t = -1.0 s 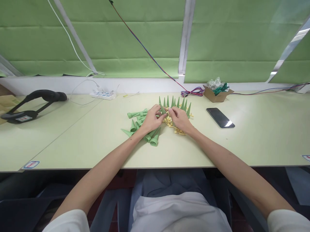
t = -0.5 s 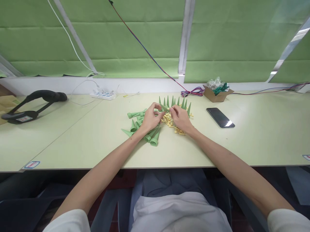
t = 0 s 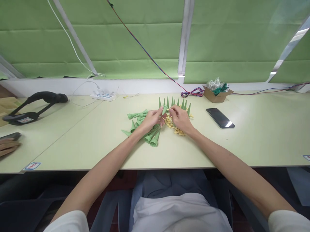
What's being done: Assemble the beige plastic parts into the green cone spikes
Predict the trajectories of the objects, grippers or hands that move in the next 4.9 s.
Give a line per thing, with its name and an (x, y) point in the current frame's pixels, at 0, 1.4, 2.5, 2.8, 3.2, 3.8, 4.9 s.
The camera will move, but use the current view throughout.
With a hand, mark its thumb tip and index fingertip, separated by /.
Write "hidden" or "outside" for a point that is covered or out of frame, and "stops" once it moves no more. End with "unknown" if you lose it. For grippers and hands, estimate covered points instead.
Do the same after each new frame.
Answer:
left hand: (166, 106)/(165, 116) (168, 114)/(166, 110) (167, 108)/(166, 115) (168, 111)/(166, 115) (170, 116)/(165, 118) (168, 114)/(164, 113) (171, 113)/(167, 119)

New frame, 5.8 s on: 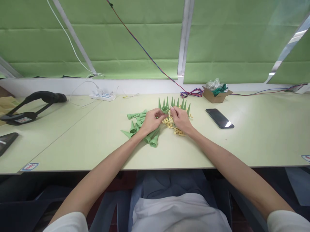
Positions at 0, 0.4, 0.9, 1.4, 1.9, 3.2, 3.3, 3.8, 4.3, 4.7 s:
left hand: (169, 114)/(164, 118) (167, 109)/(166, 117) (166, 107)/(166, 116) (169, 114)/(164, 118) (167, 114)/(165, 111) (171, 115)/(166, 118) (171, 117)/(167, 118) (171, 116)/(167, 117) (169, 115)/(167, 112) (170, 112)/(167, 119)

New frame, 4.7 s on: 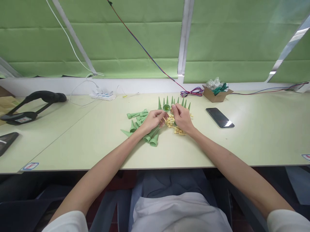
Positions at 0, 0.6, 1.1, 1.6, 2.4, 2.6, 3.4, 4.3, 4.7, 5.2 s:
green paper cone with beige strip: (167, 108) (165, 114) (166, 115) (165, 112) (167, 109) (167, 110) (168, 113) (168, 114) (167, 112) (166, 109)

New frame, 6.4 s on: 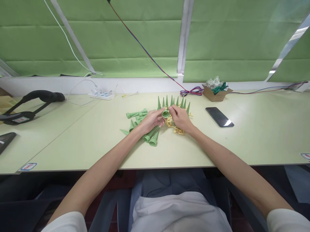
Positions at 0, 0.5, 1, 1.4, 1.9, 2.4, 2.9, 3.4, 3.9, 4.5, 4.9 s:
left hand: (168, 108)/(167, 115) (170, 114)/(165, 117) (171, 113)/(166, 117) (166, 107)/(165, 112) (160, 102)/(163, 121) (162, 102)/(166, 121) (163, 103)/(166, 120) (167, 106)/(168, 120) (171, 113)/(166, 119) (172, 118)/(167, 117) (171, 117)/(167, 116)

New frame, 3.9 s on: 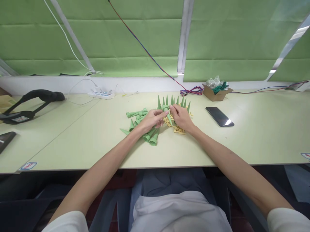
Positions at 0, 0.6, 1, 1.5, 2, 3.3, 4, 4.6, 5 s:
green paper cone with beige strip: (168, 113) (167, 112) (166, 112) (163, 109) (163, 110) (164, 115) (164, 111) (165, 109) (167, 108)
left hand: (171, 112)/(166, 118) (172, 117)/(167, 116) (171, 117)/(167, 115) (168, 113)/(163, 112) (162, 103)/(160, 118) (168, 110)/(169, 114) (170, 114)/(166, 114) (169, 115)/(168, 110) (167, 108)/(163, 112)

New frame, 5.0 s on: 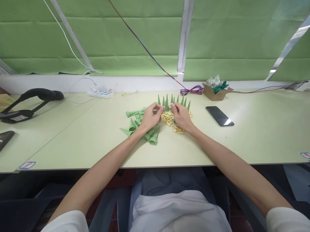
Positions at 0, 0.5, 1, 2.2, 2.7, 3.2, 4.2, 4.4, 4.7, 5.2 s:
green paper cone with beige strip: (167, 107) (167, 111) (167, 113) (165, 108) (166, 111) (167, 113) (167, 107) (167, 108) (168, 111) (168, 113)
left hand: (167, 107)/(163, 111) (168, 105)/(166, 117) (170, 109)/(167, 117) (169, 113)/(164, 113) (167, 106)/(167, 114) (169, 110)/(165, 114) (167, 108)/(164, 110) (166, 104)/(165, 116) (169, 106)/(168, 117) (172, 113)/(167, 118)

